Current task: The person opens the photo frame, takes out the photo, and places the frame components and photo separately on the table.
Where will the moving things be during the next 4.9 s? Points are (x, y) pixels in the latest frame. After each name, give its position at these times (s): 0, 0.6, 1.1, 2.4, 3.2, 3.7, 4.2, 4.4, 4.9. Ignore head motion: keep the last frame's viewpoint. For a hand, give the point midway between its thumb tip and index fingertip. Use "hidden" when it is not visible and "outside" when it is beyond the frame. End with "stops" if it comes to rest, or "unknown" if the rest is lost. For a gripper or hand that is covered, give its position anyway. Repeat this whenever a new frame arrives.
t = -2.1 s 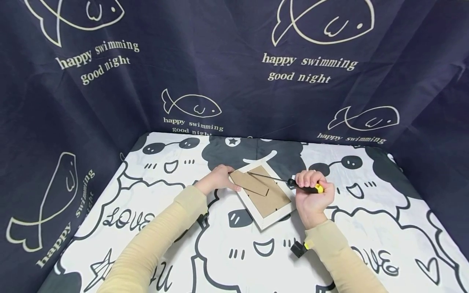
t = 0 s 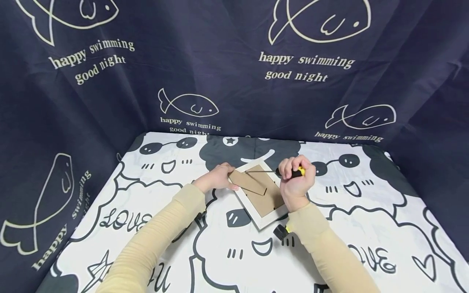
black and yellow screwdriver: (278, 172) (267, 155) (257, 144) hidden (268, 152) (272, 170) (269, 175) (268, 171) (261, 158)
right hand: (303, 167) (286, 139) (269, 121) (254, 102) (289, 132) (293, 166) (290, 178) (287, 169) (276, 146)

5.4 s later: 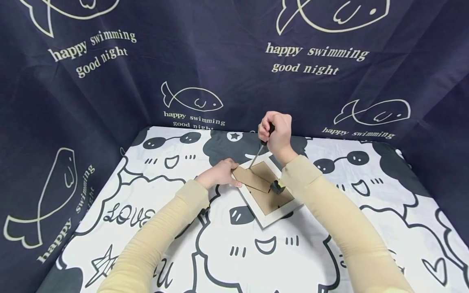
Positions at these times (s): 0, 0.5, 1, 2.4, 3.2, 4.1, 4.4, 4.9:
black and yellow screwdriver: (262, 145) (261, 133) (257, 127) (294, 134) (300, 128) (277, 146) (276, 149) (273, 153)
left hand: (244, 175) (244, 175) (244, 175) (245, 176) (243, 174) (262, 209) (267, 219) (270, 227)
right hand: (274, 124) (269, 106) (263, 98) (311, 112) (291, 130) (272, 150) (271, 153) (269, 155)

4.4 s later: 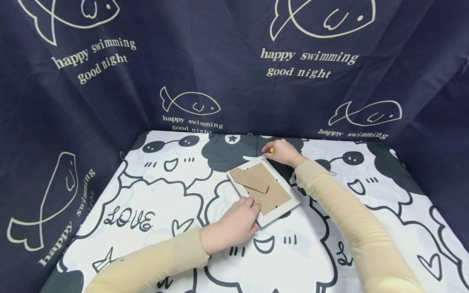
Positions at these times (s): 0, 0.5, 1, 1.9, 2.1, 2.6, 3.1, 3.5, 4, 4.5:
black and yellow screwdriver: (273, 151) (270, 154) (271, 155) (272, 155) (273, 156) (276, 156) (280, 156) (283, 158) (287, 161) (289, 163)
left hand: (264, 218) (268, 225) (267, 224) (263, 224) (260, 227) (255, 227) (251, 224) (247, 222) (244, 223) (241, 220)
right hand: (267, 154) (266, 156) (266, 157) (268, 158) (269, 158) (272, 158) (276, 159) (280, 161) (284, 165) (286, 168)

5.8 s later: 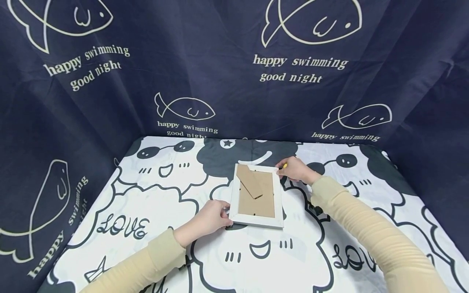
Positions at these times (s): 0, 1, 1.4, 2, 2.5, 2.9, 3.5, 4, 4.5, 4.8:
black and yellow screwdriver: (286, 167) (290, 168) (293, 170) (295, 172) (297, 177) (298, 179) stops
left hand: (235, 215) (229, 210) (227, 208) (225, 205) (223, 201) (223, 196) (222, 191) (223, 189) (224, 192) (224, 194)
right hand: (282, 171) (287, 176) (289, 178) (291, 181) (294, 185) (294, 188) stops

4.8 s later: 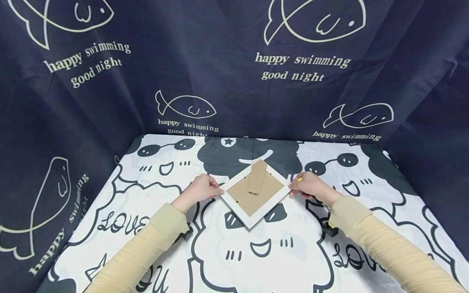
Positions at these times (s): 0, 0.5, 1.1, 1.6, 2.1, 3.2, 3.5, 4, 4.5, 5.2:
black and yellow screwdriver: (300, 180) (318, 174) (321, 160) (309, 168) (289, 175) (276, 184) (280, 189) (281, 192) (278, 196) (268, 184)
left hand: (225, 193) (227, 193) (231, 190) (231, 190) (231, 189) (231, 190) (231, 190) (232, 190) stops
right hand: (296, 188) (299, 166) (344, 135) (344, 156) (320, 169) (299, 188) (304, 197) (305, 203) (301, 209) (286, 189)

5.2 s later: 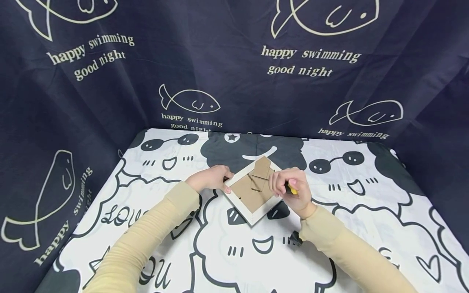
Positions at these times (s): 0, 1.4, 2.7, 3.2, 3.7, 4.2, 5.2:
black and yellow screwdriver: (273, 181) (256, 141) (250, 129) (256, 133) (275, 158) (275, 178) hidden
right hand: (292, 187) (262, 119) (252, 101) (263, 105) (295, 145) (295, 184) (312, 166)

